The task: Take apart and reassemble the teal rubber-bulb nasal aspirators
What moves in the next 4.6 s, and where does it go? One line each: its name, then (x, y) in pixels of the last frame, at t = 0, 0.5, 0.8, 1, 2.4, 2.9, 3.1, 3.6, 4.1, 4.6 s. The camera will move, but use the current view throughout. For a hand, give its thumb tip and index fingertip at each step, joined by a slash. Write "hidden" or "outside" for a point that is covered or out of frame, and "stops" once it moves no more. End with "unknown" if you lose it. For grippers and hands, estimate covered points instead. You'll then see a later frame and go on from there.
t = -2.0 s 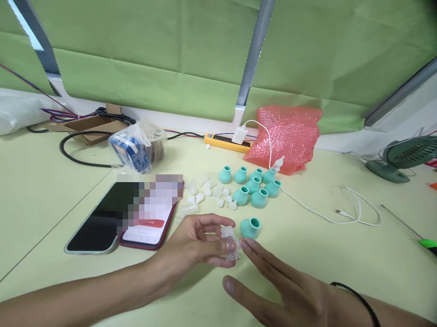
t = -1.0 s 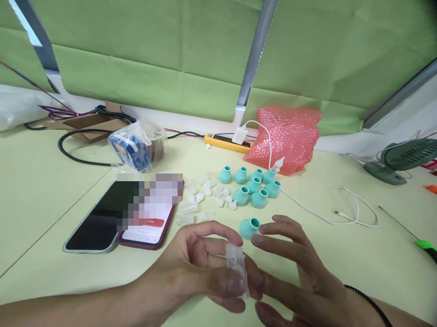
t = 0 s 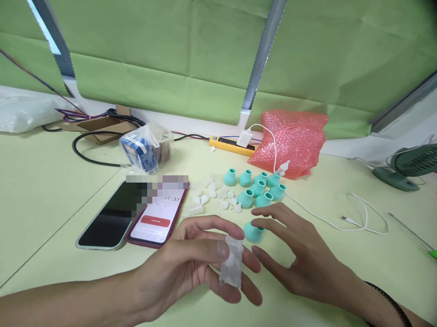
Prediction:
teal rubber bulb: (254, 232) (254, 232) (254, 232) (254, 232) (285, 245) (276, 245) (279, 242) (276, 251) (274, 251) (273, 254)
clear plastic connector tube: (232, 262) (226, 250) (224, 229) (221, 224) (238, 241) (232, 231) (235, 229) (235, 232) (233, 238) (238, 249)
left hand: (230, 253)/(244, 241) (230, 240)/(232, 237) (234, 227)/(235, 217) (236, 225)/(233, 196) (241, 258)/(258, 233) (234, 241)/(237, 232) (229, 237)/(240, 226) (232, 239)/(245, 229) (231, 250)/(247, 231) (230, 261)/(256, 243)
right hand: (258, 246)/(252, 228) (262, 238)/(257, 211) (260, 238)/(254, 214) (258, 240)/(252, 215) (284, 258)/(278, 223) (277, 265)/(272, 228) (277, 263)/(271, 222) (289, 259)/(275, 228) (270, 272)/(263, 229) (279, 296)/(253, 259)

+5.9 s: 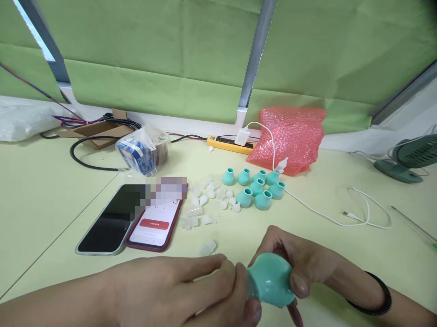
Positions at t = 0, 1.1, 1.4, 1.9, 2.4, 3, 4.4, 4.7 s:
teal rubber bulb: (272, 279) (257, 243) (256, 249) (263, 253) (274, 259) (281, 276) (259, 276) (266, 253)
clear plastic connector tube: (250, 284) (243, 239) (240, 242) (238, 243) (249, 245) (254, 262) (251, 273) (277, 246)
white pointed nozzle tip: (208, 220) (208, 220) (212, 220) (222, 220) (230, 231) (235, 245) (246, 264) (284, 238)
left hand: (235, 314)/(252, 282) (199, 218)/(203, 210) (202, 221)/(205, 222) (222, 229)/(232, 216) (235, 246)/(236, 233) (241, 262)/(238, 258) (245, 279)/(257, 246) (220, 230)/(226, 221)
right hand: (308, 304)/(275, 300) (247, 254)/(239, 234) (248, 258)/(238, 247) (251, 260)/(242, 252) (258, 266)/(257, 265) (261, 283)/(257, 280) (259, 286)/(246, 267) (277, 257)/(264, 243)

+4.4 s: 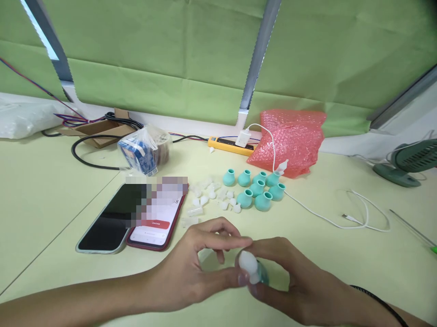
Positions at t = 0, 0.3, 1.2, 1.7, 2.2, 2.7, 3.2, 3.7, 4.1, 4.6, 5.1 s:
teal rubber bulb: (260, 275) (266, 253) (280, 215) stops
clear plastic connector tube: (252, 272) (277, 246) (289, 206) stops
white pointed nozzle tip: (248, 263) (284, 239) (296, 199) stops
clear plastic connector tube: (191, 223) hidden hidden (236, 233) (233, 244) (230, 244) (230, 239) (233, 239) (234, 239) (230, 238) (232, 235)
left hand: (247, 277)/(259, 245) (222, 229)/(228, 221) (192, 224)/(191, 226) (234, 226)/(225, 229) (219, 224)/(230, 218) (198, 230)/(208, 235) (224, 237)/(238, 232) (228, 243)/(246, 223) (228, 245)/(251, 224) (222, 247)/(248, 216) (227, 249)/(242, 205)
right hand: (260, 285)/(247, 266) (278, 257)/(265, 243) (295, 209)/(291, 197) (251, 263)/(247, 243) (243, 254)/(238, 244) (238, 252)/(234, 246) (234, 247)/(230, 238) (234, 247)/(229, 240) (234, 246)/(229, 241) (236, 241)/(231, 238) (240, 238)/(235, 234)

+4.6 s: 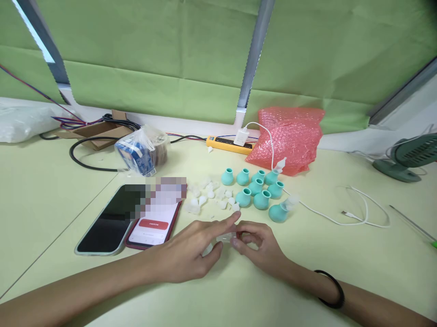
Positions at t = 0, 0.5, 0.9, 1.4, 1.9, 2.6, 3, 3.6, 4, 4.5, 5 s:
teal rubber bulb: (243, 198) (243, 198) (243, 198) (243, 198) (243, 198) (243, 198) (241, 201) (230, 236) (230, 235) (253, 243) (253, 252)
clear plastic connector tube: (227, 237) (228, 235) (229, 235) (227, 242) (227, 250) (220, 236) (222, 234) (218, 215) (219, 224) (225, 231) (225, 244)
left hand: (219, 247)/(244, 215) (223, 249)/(237, 205) (234, 245)/(234, 208) (238, 256)/(244, 242) (236, 263)/(241, 245) (228, 251)/(233, 231) (227, 249)/(238, 228) (225, 221)/(225, 210) (228, 232)/(221, 217) (232, 240)/(226, 230) (234, 256)/(231, 258)
right hand: (233, 240)/(228, 238) (237, 237)/(232, 234) (237, 244)/(231, 232) (240, 250)/(233, 240) (243, 255)/(232, 250) (244, 228)/(244, 204) (246, 204)/(242, 196) (237, 243)/(234, 226) (229, 245)/(224, 226) (240, 240)/(236, 234) (249, 247)/(236, 242)

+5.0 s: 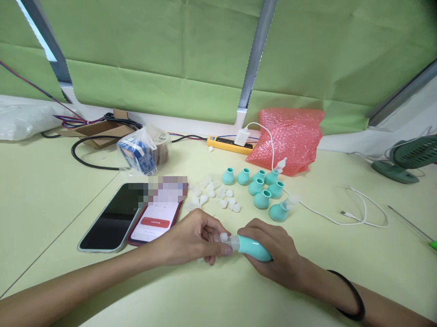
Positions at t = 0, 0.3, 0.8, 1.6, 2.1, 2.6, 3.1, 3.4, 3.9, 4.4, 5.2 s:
teal rubber bulb: (255, 249) (253, 250) (253, 249) (244, 243) (244, 242) (252, 232) (261, 238) (260, 243) (266, 251) (265, 251) (257, 259)
clear plastic connector tube: (227, 241) (227, 247) (235, 249) (235, 236) (236, 232) (235, 228) (237, 232) (238, 234) (241, 241) (241, 244) (244, 259)
white pointed nozzle tip: (203, 199) (203, 199) (203, 199) (203, 202) (203, 203) (214, 219) (221, 223) (222, 227) (229, 237) (230, 240) (232, 257)
left hand: (237, 252)/(234, 255) (231, 255)/(229, 256) (223, 255)/(234, 251) (208, 212)/(215, 202) (198, 214)/(203, 217) (216, 223)/(221, 218) (225, 231)/(231, 223) (224, 232)/(229, 226) (227, 242)/(238, 239) (229, 244)/(237, 240) (236, 266)/(245, 257)
right hand: (250, 244)/(238, 239) (251, 247)/(237, 243) (243, 256)/(236, 249) (234, 250)/(232, 238) (235, 245)/(233, 234) (239, 235)/(235, 226) (243, 238)/(240, 226) (245, 239)/(244, 227) (250, 250)/(247, 238) (250, 251)/(248, 238) (242, 271)/(239, 251)

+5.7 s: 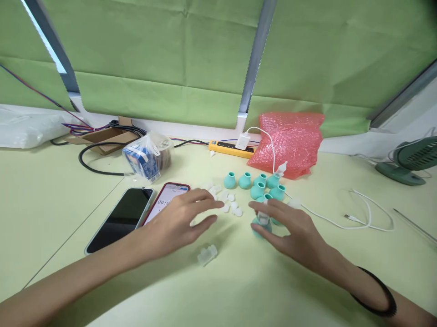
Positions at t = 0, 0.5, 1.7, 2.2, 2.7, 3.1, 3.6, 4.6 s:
teal rubber bulb: (261, 227) (264, 217) stops
clear plastic connector tube: (263, 218) (266, 207) (273, 212) stops
white pointed nozzle tip: (263, 209) (269, 201) (279, 206) stops
clear plastic connector tube: (188, 219) (188, 219) (234, 242) (229, 237) (231, 241) (245, 244) (252, 259) (253, 263)
left hand: (215, 220)/(225, 209) (188, 224)/(200, 214) (210, 226)/(220, 224) (206, 233)/(213, 240) (235, 249)/(241, 242) (236, 252)/(254, 242) (232, 264)/(253, 251) (229, 266)/(248, 259)
right hand: (259, 223)/(252, 205) (263, 206)/(261, 196) (238, 246)/(233, 240) (235, 243)/(234, 237) (236, 247)/(237, 243) (245, 251)/(246, 245) (256, 264)/(261, 261) (257, 274)/(262, 264)

